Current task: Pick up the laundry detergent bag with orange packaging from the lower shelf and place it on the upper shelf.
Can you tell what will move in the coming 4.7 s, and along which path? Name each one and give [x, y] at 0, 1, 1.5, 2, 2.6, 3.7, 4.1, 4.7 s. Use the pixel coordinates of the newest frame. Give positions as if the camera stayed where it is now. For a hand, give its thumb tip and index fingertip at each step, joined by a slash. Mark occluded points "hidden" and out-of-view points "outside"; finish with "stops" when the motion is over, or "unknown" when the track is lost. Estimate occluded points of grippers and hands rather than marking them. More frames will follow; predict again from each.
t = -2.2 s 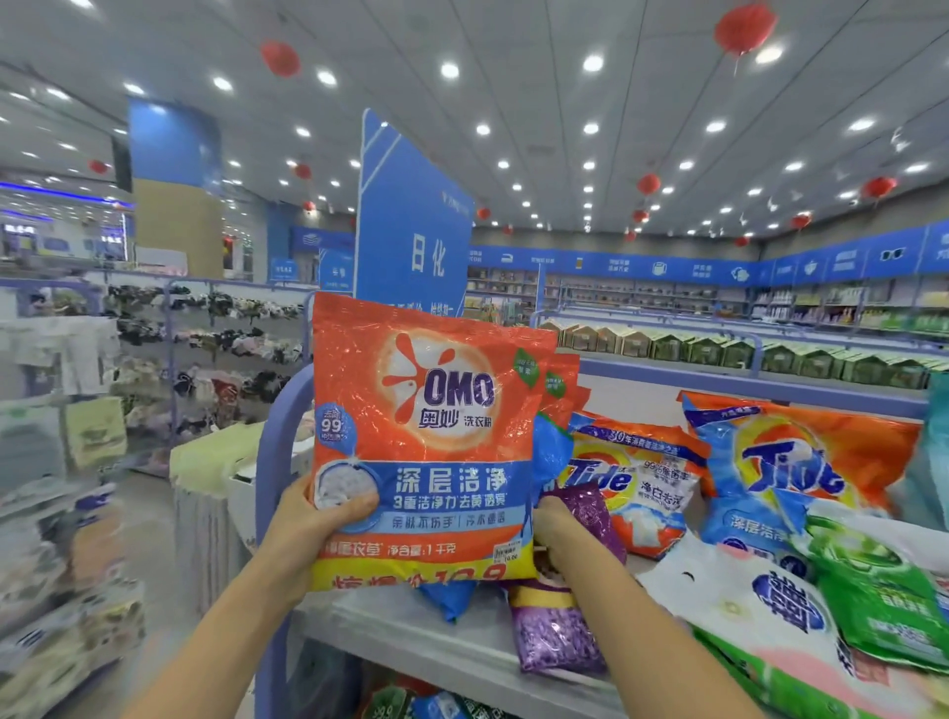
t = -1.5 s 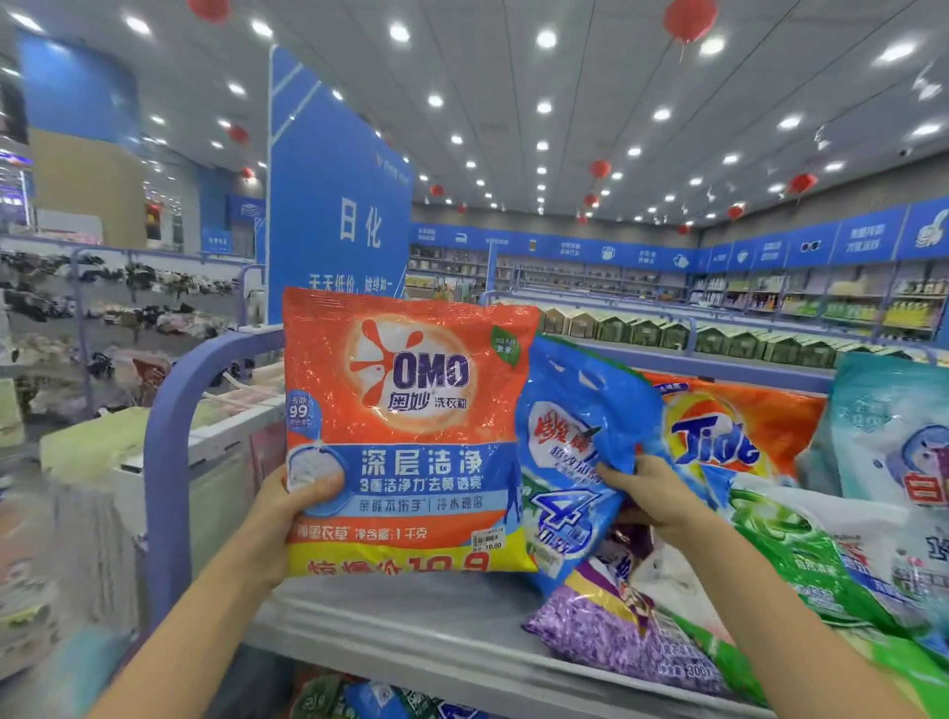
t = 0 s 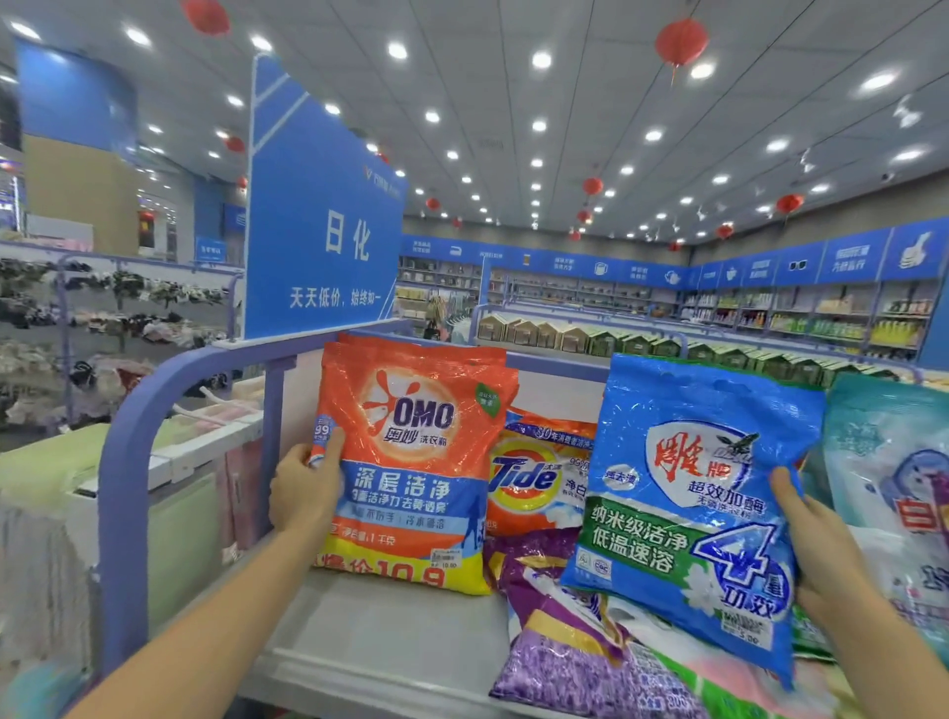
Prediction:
blue Diao detergent bag: [697, 504] [678, 501] [668, 469] [903, 563] hidden outside outside outside
left hand: [335, 430]/[330, 458] [515, 549]/[494, 481] [669, 541]/[589, 457] outside/[818, 673] unknown
right hand: [764, 453]/[737, 478] [773, 438]/[754, 464] [770, 364]/[761, 406] outside unknown

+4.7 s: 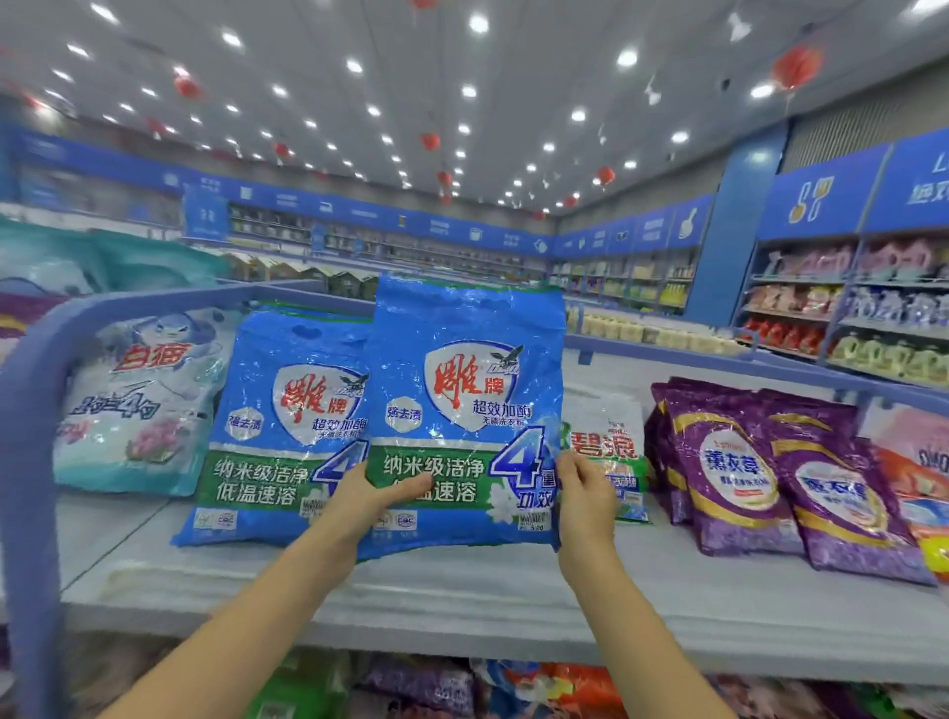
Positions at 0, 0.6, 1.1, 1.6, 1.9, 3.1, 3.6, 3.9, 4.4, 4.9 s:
blue Diao detergent bag: [463, 418] [474, 448] [465, 455] [456, 426] stops
orange OMO detergent bag: [922, 511] [922, 511] [922, 511] [922, 511] [922, 511] [922, 511] [922, 511] [947, 532] outside outside
left hand: [444, 481]/[425, 465] [450, 504]/[412, 451] [448, 502]/[388, 419] [527, 495]/[517, 410] [760, 606]/[736, 528] outside outside outside outside outside
right hand: [552, 448]/[532, 457] [507, 494]/[517, 477] [502, 495]/[517, 472] [571, 483]/[603, 444] [810, 587]/[846, 546] outside outside outside outside outside

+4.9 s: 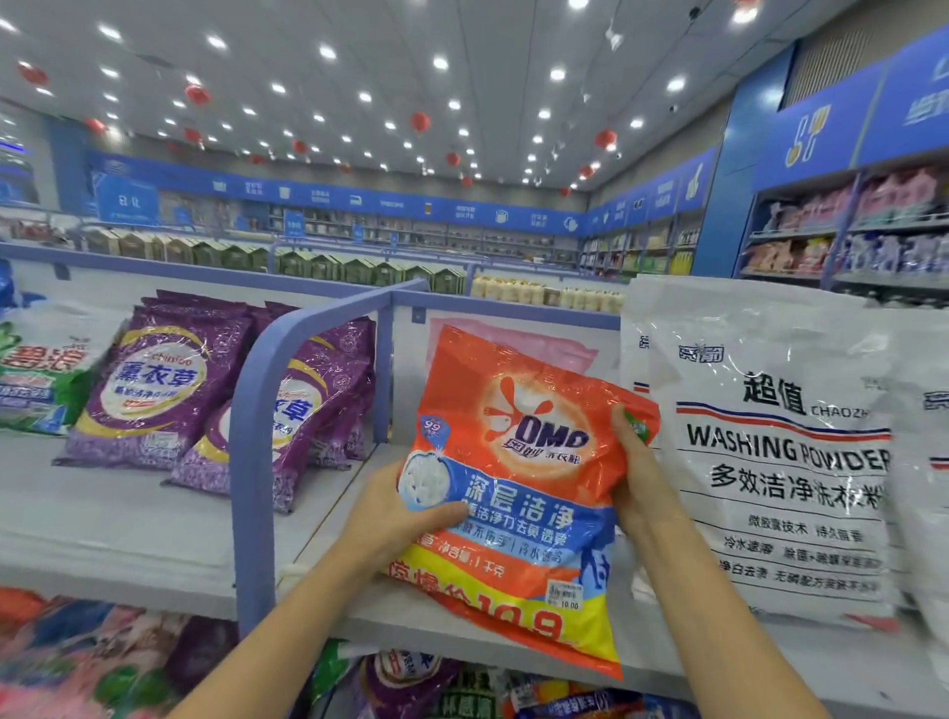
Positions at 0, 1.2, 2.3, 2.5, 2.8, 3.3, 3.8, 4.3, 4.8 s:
orange OMO detergent bag: [519, 489] [528, 493] [505, 463] [506, 463] [509, 463] [357, 446] outside outside outside
left hand: [468, 516]/[451, 480] [474, 546]/[473, 505] [462, 566]/[447, 498] [467, 550]/[447, 488] [456, 508]/[435, 481] [39, 523]/[115, 497] unknown
right hand: [602, 396]/[577, 409] [459, 344]/[475, 349] [646, 398]/[617, 389] [571, 509]/[561, 483] [572, 501]/[572, 490] [370, 515]/[379, 491] outside outside outside

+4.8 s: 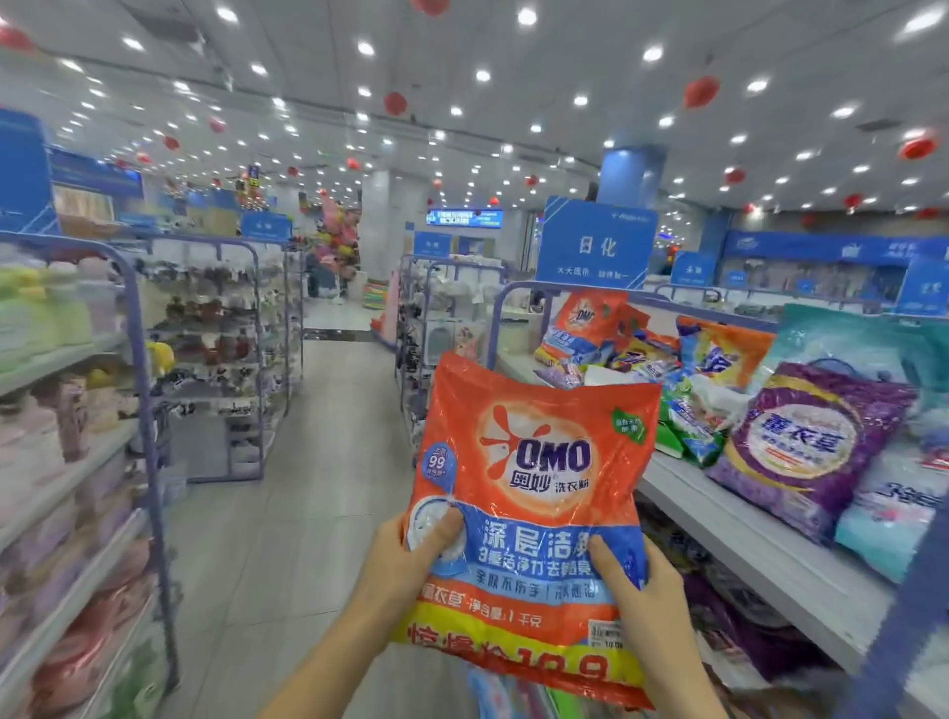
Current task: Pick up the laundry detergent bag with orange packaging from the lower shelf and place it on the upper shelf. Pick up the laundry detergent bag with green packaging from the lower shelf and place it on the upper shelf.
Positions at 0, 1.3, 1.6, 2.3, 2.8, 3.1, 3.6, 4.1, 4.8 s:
orange OMO detergent bag: [534, 526] [561, 342] [586, 343] [583, 360] [573, 354] stops
green and white Ariel detergent bag: [700, 414] [700, 414] [700, 414] [700, 414] [700, 414] [700, 414] [700, 414] [695, 414] [692, 390]
left hand: [457, 510]/[458, 517] [514, 311]/[516, 315] [535, 315]/[535, 317] [533, 320]/[534, 327] [527, 319]/[526, 311] [523, 318]/[532, 310] [576, 341]/[580, 339] [669, 380]/[649, 397] [646, 388]/[656, 363]
right hand: [587, 538]/[586, 542] [539, 320]/[555, 328] [555, 325]/[562, 327] [549, 335]/[558, 340] [546, 330]/[565, 322] [549, 326]/[558, 313] [632, 373]/[645, 369] [701, 412]/[713, 440] [679, 412]/[719, 418]

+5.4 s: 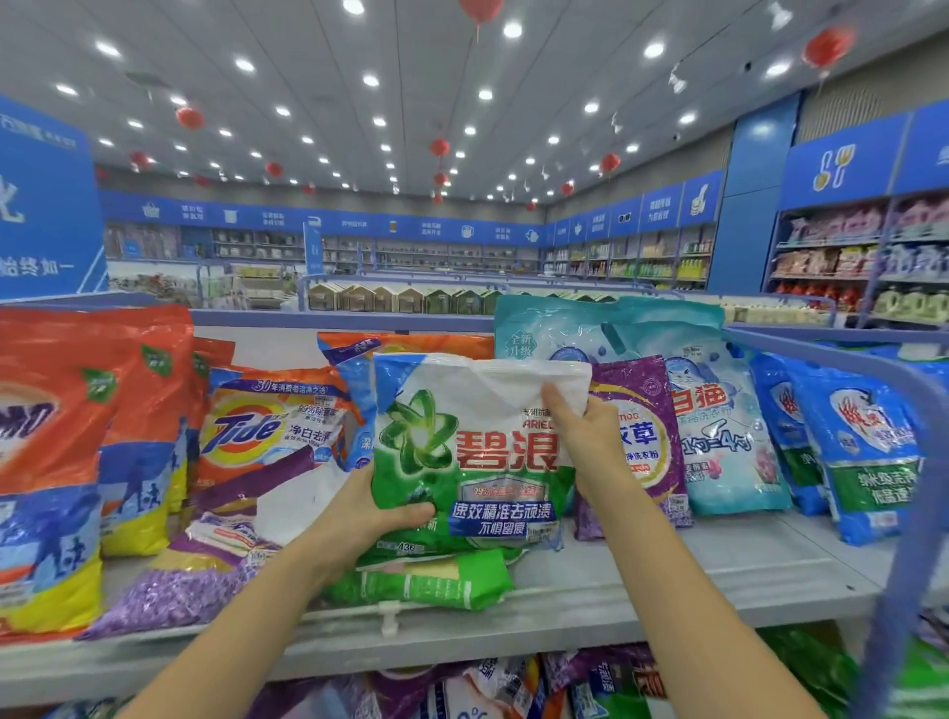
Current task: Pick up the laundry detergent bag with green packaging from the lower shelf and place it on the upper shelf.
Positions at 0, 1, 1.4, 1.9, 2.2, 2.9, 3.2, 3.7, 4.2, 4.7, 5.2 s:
green and white Ariel detergent bag: [474, 454] [510, 489] [792, 556] outside outside outside outside outside outside outside outside
left hand: [445, 520]/[431, 466] [491, 541]/[484, 491] [724, 663]/[717, 558] outside outside outside outside outside outside outside outside
right hand: [542, 381]/[536, 393] [454, 343]/[505, 301] outside outside outside outside outside outside outside outside outside

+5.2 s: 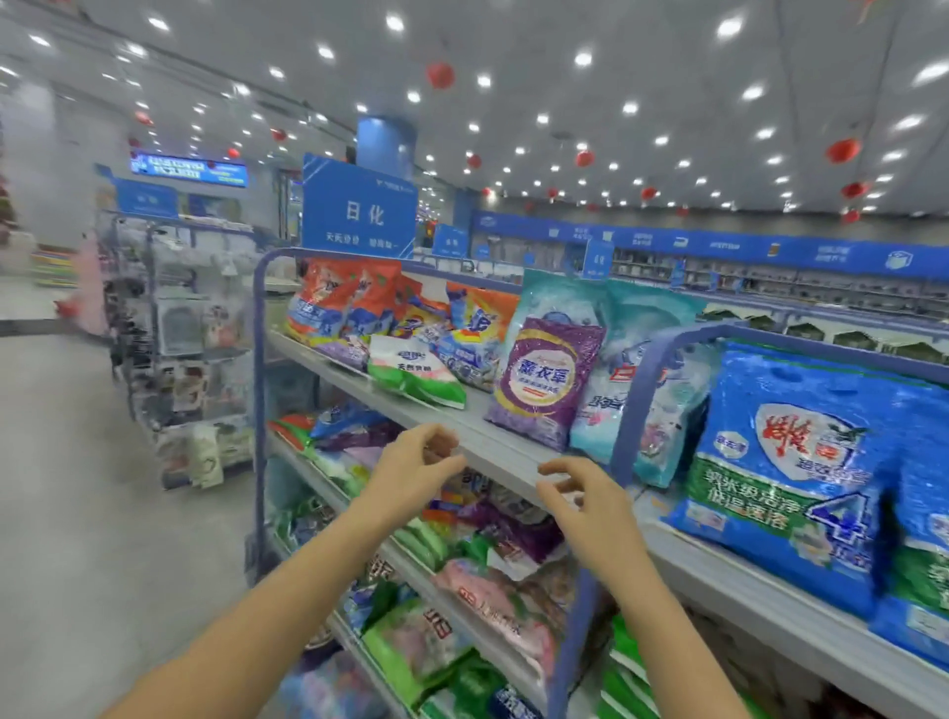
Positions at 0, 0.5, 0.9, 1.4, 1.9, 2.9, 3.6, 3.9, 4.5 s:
purple lavender detergent bag: [544, 379] [544, 379] [547, 389] [555, 405] [539, 365] hidden outside outside outside
left hand: [464, 452]/[461, 445] [402, 389]/[401, 381] [504, 374]/[499, 366] [516, 395]/[514, 395] [459, 354]/[509, 357] outside outside outside outside
right hand: [536, 476]/[530, 465] [516, 395]/[531, 390] [556, 372]/[586, 367] [556, 386]/[560, 387] [550, 354]/[545, 345] unknown

